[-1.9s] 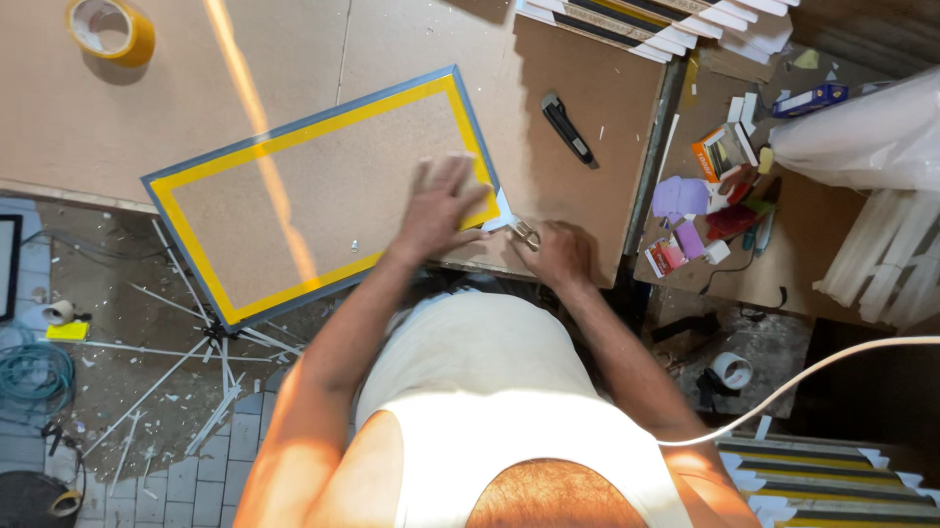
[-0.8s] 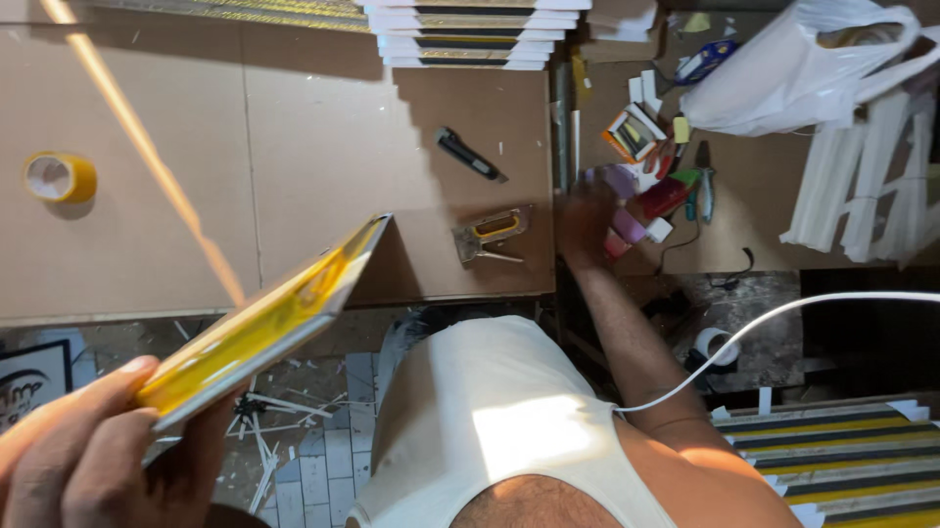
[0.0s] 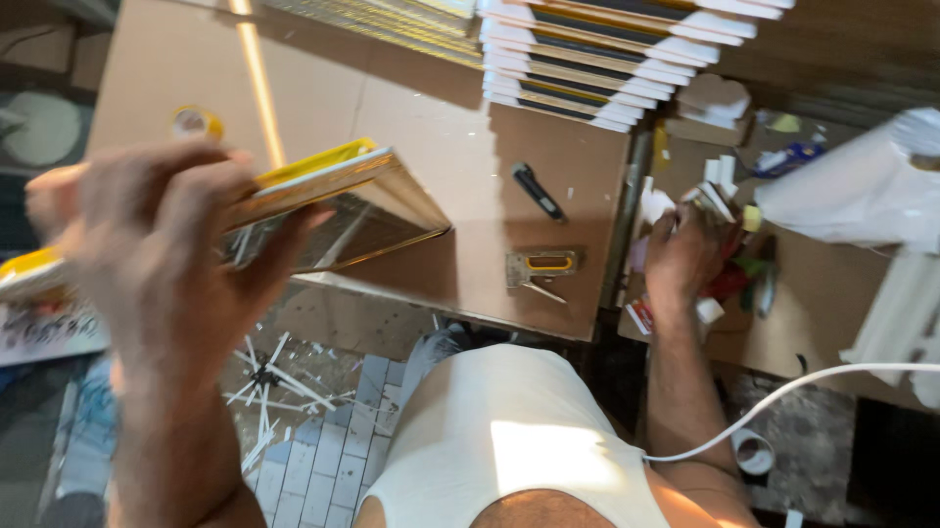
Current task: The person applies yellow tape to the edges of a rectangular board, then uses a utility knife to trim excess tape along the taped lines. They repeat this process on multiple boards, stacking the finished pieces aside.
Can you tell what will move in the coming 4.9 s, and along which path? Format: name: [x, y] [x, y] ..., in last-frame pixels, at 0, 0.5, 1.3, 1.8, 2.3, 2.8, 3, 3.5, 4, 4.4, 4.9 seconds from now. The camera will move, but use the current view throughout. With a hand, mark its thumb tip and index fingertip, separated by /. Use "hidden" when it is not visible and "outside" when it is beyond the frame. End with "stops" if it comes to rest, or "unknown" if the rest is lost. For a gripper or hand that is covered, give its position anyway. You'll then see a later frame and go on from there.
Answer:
picture frame with yellow-taped backing: [279, 220] [279, 235] [131, 303] [315, 351] [343, 342] [342, 234] [344, 238] [359, 256] [360, 259] [356, 249] [313, 252]
metal staple gun: [542, 270] [542, 270] [542, 270] [542, 270] [542, 270] [542, 270] [542, 270] [520, 287] [500, 302] [540, 269] [562, 259]
white paper corner protector: [656, 202] [378, 142] [380, 230] [427, 420] [491, 396] [467, 294] [469, 290] [474, 291] [474, 293] [472, 293] hidden
left hand: [315, 212]/[241, 193] [352, 182]/[288, 113] [368, 262]/[340, 224] [278, 477]/[283, 412] [352, 443]/[356, 400] [422, 322]/[429, 287] [463, 328]/[463, 277] [475, 307]/[467, 285] [475, 307]/[468, 287] [384, 274]/[335, 268] [343, 284]/[326, 289]
right hand: [667, 208]/[672, 207] [438, 153]/[460, 128] [363, 253]/[401, 210] [439, 430]/[444, 381] [501, 414]/[517, 371] [484, 299]/[477, 292] [482, 298]/[474, 289] [522, 309]/[531, 288] [480, 310]/[504, 305] [499, 305]/[513, 276] [477, 298]/[466, 274]

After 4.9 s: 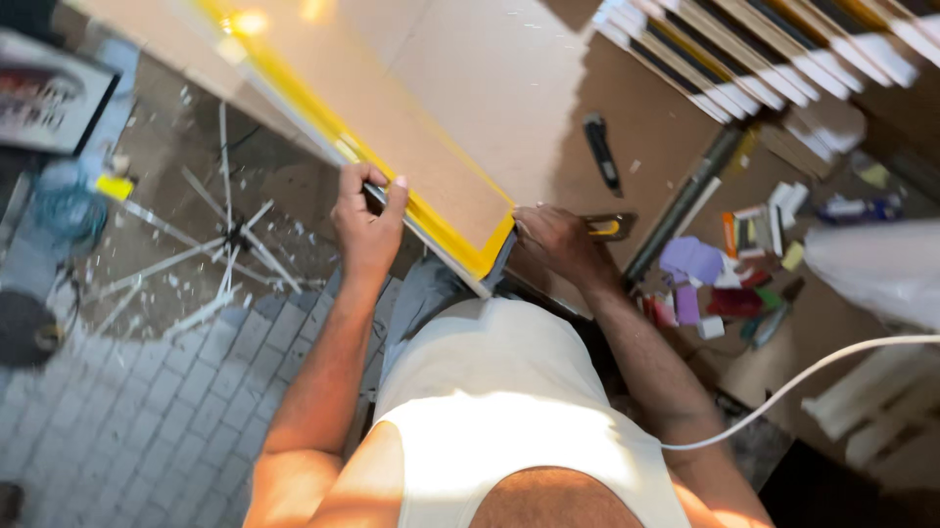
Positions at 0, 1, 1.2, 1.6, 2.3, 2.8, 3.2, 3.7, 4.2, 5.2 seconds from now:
picture frame with yellow-taped backing: [367, 132] [414, 107] [408, 92] [425, 84] [425, 101] [367, 127] [372, 134] [359, 129] [354, 131] [361, 127]
metal staple gun: [605, 227] [605, 227] [605, 227] [605, 227] [605, 227] [605, 227] [605, 227] [608, 222] [536, 243] [592, 220]
white paper corner protector: hidden hidden [722, 221] [588, 176] [585, 192] [525, 245] [512, 202] [516, 207] [513, 205] [506, 199]
left hand: [394, 181]/[374, 181] [535, 206]/[519, 178] [574, 213]/[573, 190] [584, 178]/[603, 137] [562, 195]/[585, 177] [362, 175]/[386, 137] [402, 207]/[434, 175] [500, 224]/[515, 197] [501, 222]/[513, 197] [256, 135]/[191, 115]
right hand: [518, 242]/[517, 214] [735, 264]/[741, 257] [729, 247]/[738, 247] [584, 199]/[599, 197] [576, 201]/[597, 199] [523, 253]/[547, 247] [520, 216]/[517, 209] [535, 256]/[549, 216] [526, 245]/[542, 249] [489, 228]/[504, 196]

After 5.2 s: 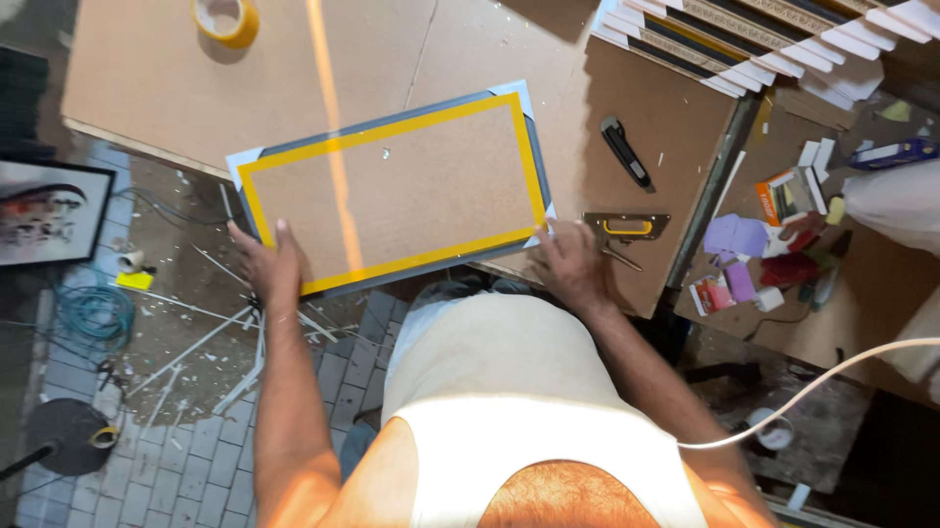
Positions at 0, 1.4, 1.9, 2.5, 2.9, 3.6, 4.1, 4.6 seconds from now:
picture frame with yellow-taped backing: [389, 191] [542, 148] [537, 130] [358, 127] [462, 285] [392, 187] [403, 200] [409, 203]
metal staple gun: [624, 230] [624, 230] [624, 230] [624, 230] [624, 230] [624, 230] [612, 228] [571, 252]
white paper corner protector: [517, 92] hidden hidden hidden hidden [251, 126] hidden hidden
white paper corner protector: [543, 227] hidden hidden hidden hidden [361, 31] hidden hidden
white paper corner protector: hidden hidden [699, 91] [693, 116] [611, 373] [538, 253] stops
left hand: [288, 219]/[223, 215] [610, 161]/[602, 124] [700, 165]/[773, 19] [652, 153]/[697, 94] [562, 396]/[600, 356] [487, 283]/[499, 245] [542, 264]/[536, 241] [543, 260]/[536, 240]
right hand: [533, 259]/[543, 227] [814, 217]/[836, 211] [684, 119]/[732, 99] [661, 136]/[753, 112] [581, 406]/[625, 341] [555, 262]/[553, 258] [575, 265]/[577, 238] [562, 269]/[579, 262]

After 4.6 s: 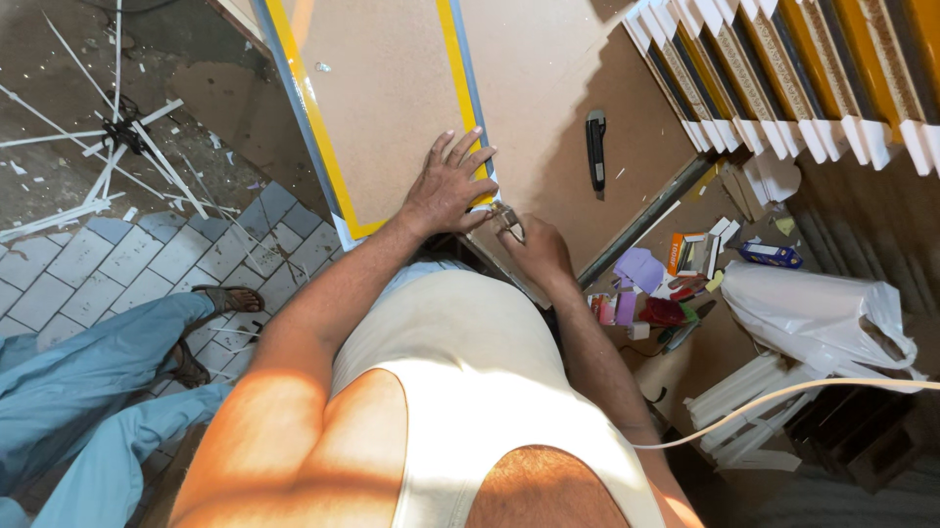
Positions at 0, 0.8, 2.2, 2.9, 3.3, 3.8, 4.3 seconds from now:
picture frame with yellow-taped backing: [379, 88] [382, 67] outside outside hidden hidden hidden
metal staple gun: [510, 223] [560, 217] stops
left hand: [487, 215]/[490, 192] [355, 145]/[291, 134] [365, 36]/[368, 0] outside outside outside outside
right hand: [500, 231]/[517, 233] [506, 237]/[535, 211] outside outside outside outside outside

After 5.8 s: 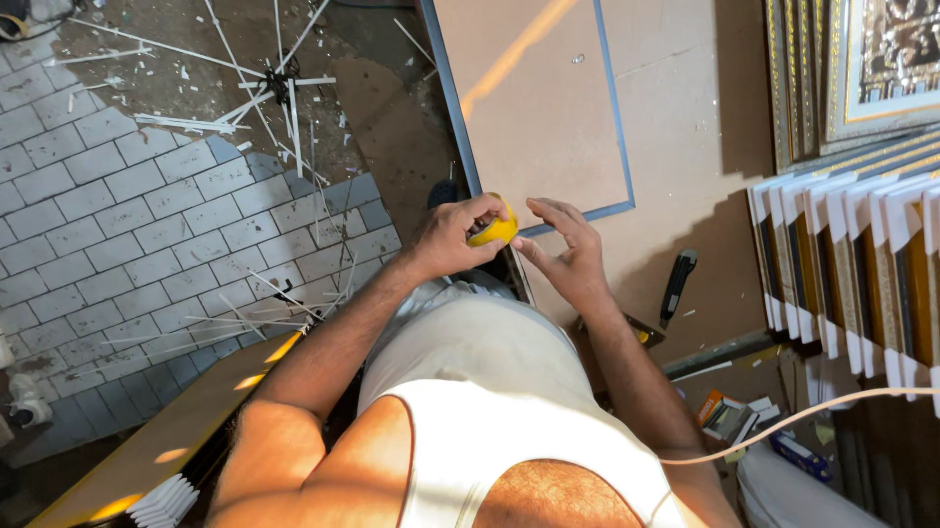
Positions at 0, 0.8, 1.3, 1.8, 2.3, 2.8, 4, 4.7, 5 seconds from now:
roll of yellow tape: [493, 224] [461, 256] [468, 241] [469, 241] [477, 242] [480, 241] [467, 234] [489, 186] [490, 188]
black utility knife: [677, 285] [677, 285] [677, 285] [677, 285] [677, 285] [684, 283] [539, 215] [559, 114] [559, 114]
left hand: [502, 240]/[501, 214] [484, 258]/[483, 243] [487, 247]/[483, 240] [492, 236]/[486, 234] [496, 234]/[491, 234] [498, 237]/[488, 239] [474, 230]/[473, 223] [525, 236]/[515, 198] [523, 235]/[519, 199]
right hand: [518, 245]/[533, 206] [644, 220]/[644, 222] [634, 193]/[635, 194] [631, 196]/[633, 192] [509, 277]/[512, 226] [685, 305]/[668, 283] [540, 234]/[552, 218] [524, 231]/[506, 211] [543, 230]/[523, 209]

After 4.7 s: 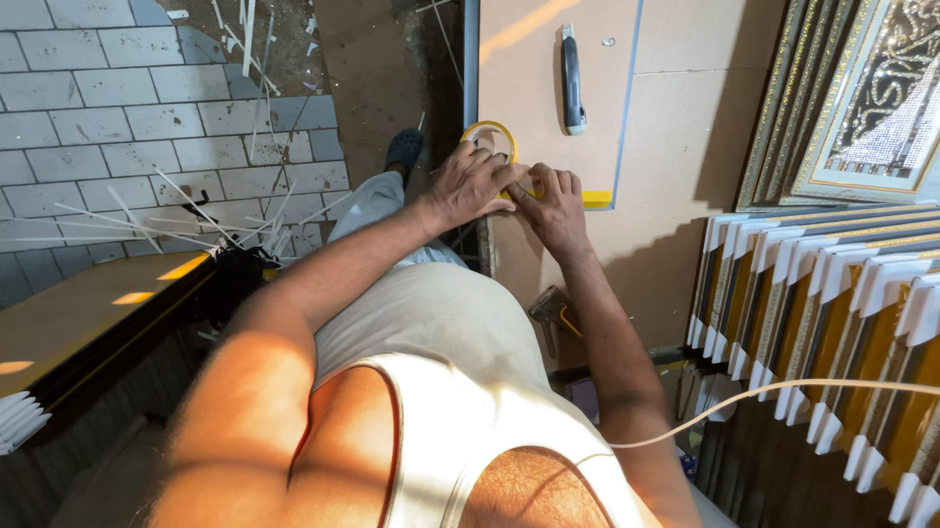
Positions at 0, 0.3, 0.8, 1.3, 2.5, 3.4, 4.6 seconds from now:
picture frame with black and gold calligraphy: [555, 81] [555, 81] [555, 81] [560, 63] [606, 25] stops
roll of yellow tape: [489, 147] [491, 149] [487, 159] [491, 163] [493, 50] outside outside
left hand: [512, 209]/[517, 166] [510, 208]/[521, 169] [486, 205]/[511, 182] [487, 210]/[516, 186] [479, 87]/[536, 97] outside outside
right hand: [514, 203]/[504, 178] [531, 208]/[520, 181] [581, 206]/[589, 180] [663, 218]/[668, 202] [499, 176]/[501, 177] [512, 242]/[511, 248] [475, 188]/[518, 172]

